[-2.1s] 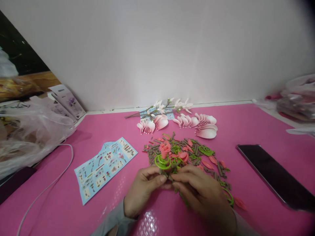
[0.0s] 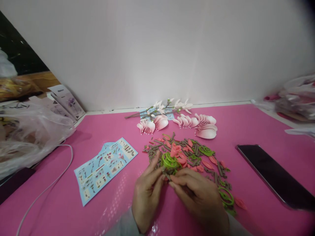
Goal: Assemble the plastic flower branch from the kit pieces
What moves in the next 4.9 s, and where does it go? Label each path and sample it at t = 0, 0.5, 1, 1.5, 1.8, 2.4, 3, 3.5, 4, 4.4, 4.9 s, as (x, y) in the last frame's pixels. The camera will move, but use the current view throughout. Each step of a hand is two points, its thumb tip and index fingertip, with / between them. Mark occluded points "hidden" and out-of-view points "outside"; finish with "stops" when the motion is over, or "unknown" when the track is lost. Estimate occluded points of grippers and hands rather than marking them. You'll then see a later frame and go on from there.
plastic flower branch with pink rose, buds and green spiral: (170, 165) (171, 165) (174, 169) (151, 159) (153, 160) (157, 162) (163, 169) (165, 172) (165, 173) (165, 176) (159, 170)
left hand: (164, 174)/(171, 167) (165, 178)/(171, 167) (167, 180)/(174, 170) (157, 167)/(155, 164) (154, 163)/(154, 161) (156, 167)/(158, 164) (167, 177)/(171, 173) (169, 179)/(175, 176) (167, 178)/(175, 176) (167, 181)/(177, 183) (163, 177)/(164, 175)
right hand: (174, 181)/(169, 185) (177, 181)/(170, 183) (174, 182)/(173, 189) (178, 179)/(177, 179) (174, 178)/(177, 183) (177, 178)/(175, 174) (180, 182)/(177, 182) (179, 183)/(177, 188) (178, 183)/(175, 177) (178, 181)/(179, 189) (190, 172)/(187, 182)

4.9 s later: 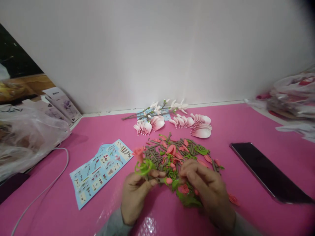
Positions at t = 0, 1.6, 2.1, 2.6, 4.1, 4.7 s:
plastic flower branch with pink rose, buds and green spiral: (154, 170) (153, 192) (164, 186) (164, 196) (126, 154) (129, 158)
left hand: (157, 177)/(159, 175) (159, 171)/(158, 175) (165, 192)/(165, 187) (168, 191)/(172, 193) (139, 156)/(138, 152) (143, 158)/(142, 153)
right hand: (183, 171)/(181, 181) (175, 182)/(173, 185) (185, 171)/(189, 174) (183, 174)/(179, 174) (180, 184)/(176, 189) (182, 173)/(181, 179)

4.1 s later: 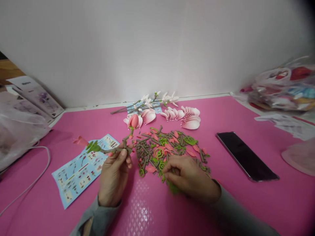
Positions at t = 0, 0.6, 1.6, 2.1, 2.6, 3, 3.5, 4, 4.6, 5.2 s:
plastic flower branch with pink rose, buds and green spiral: (114, 148) (117, 152) (121, 153) (121, 152) (121, 154) (122, 155) (131, 156) (135, 157) stops
left hand: (128, 149)/(127, 146) (132, 151)/(131, 146) (134, 153)/(135, 148) (135, 151)/(136, 150) (135, 153)/(135, 149) (136, 154)/(136, 151) (144, 158)/(144, 152) (147, 161)/(149, 154) stops
right hand: (170, 173)/(166, 178) (172, 162)/(171, 169) (170, 163)/(170, 167) (168, 166)/(160, 167) (158, 176)/(156, 155) (171, 159)/(169, 150) (182, 149)/(180, 152) (181, 147)/(176, 147) (185, 147)/(182, 149) (183, 148)/(183, 151)

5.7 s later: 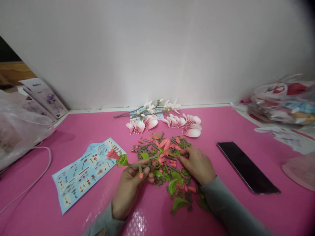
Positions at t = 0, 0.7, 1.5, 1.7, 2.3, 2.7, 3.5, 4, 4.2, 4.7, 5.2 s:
plastic flower branch with pink rose, buds and green spiral: (138, 163) (139, 163) (139, 162) (140, 162) (142, 162) (147, 163) (149, 182) (150, 185) (151, 184) (153, 184) (152, 180)
left hand: (151, 167)/(153, 161) (151, 167)/(152, 170) (150, 165)/(151, 176) (151, 166)/(152, 174) (153, 166)/(155, 171) (155, 168)/(156, 179) (158, 181)/(157, 171) (155, 187)/(157, 174) (156, 185)/(159, 174) (157, 183)/(161, 174) (156, 181)/(159, 173)
right hand: (181, 155)/(182, 157) (177, 153)/(181, 154) (186, 150)/(185, 149) (180, 153)/(179, 155) (171, 163)/(166, 164) (162, 175)/(162, 182) (161, 176)/(164, 183) (160, 177)/(164, 185) (160, 177)/(163, 184) (162, 177)/(164, 186) (161, 177)/(163, 176)

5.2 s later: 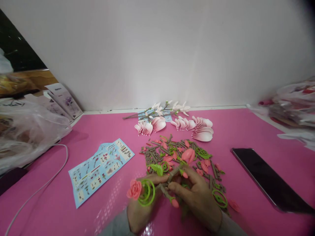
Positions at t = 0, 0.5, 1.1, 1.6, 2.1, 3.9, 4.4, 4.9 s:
plastic flower branch with pink rose, buds and green spiral: (160, 185) (160, 182) (175, 186) (173, 213) hidden hidden hidden outside
left hand: (165, 186)/(168, 177) (164, 185)/(168, 181) (161, 181)/(164, 180) (176, 199)/(176, 197) outside unknown
right hand: (170, 182)/(171, 182) (169, 184)/(167, 184) (177, 177)/(178, 179) (185, 203)/(179, 198) unknown

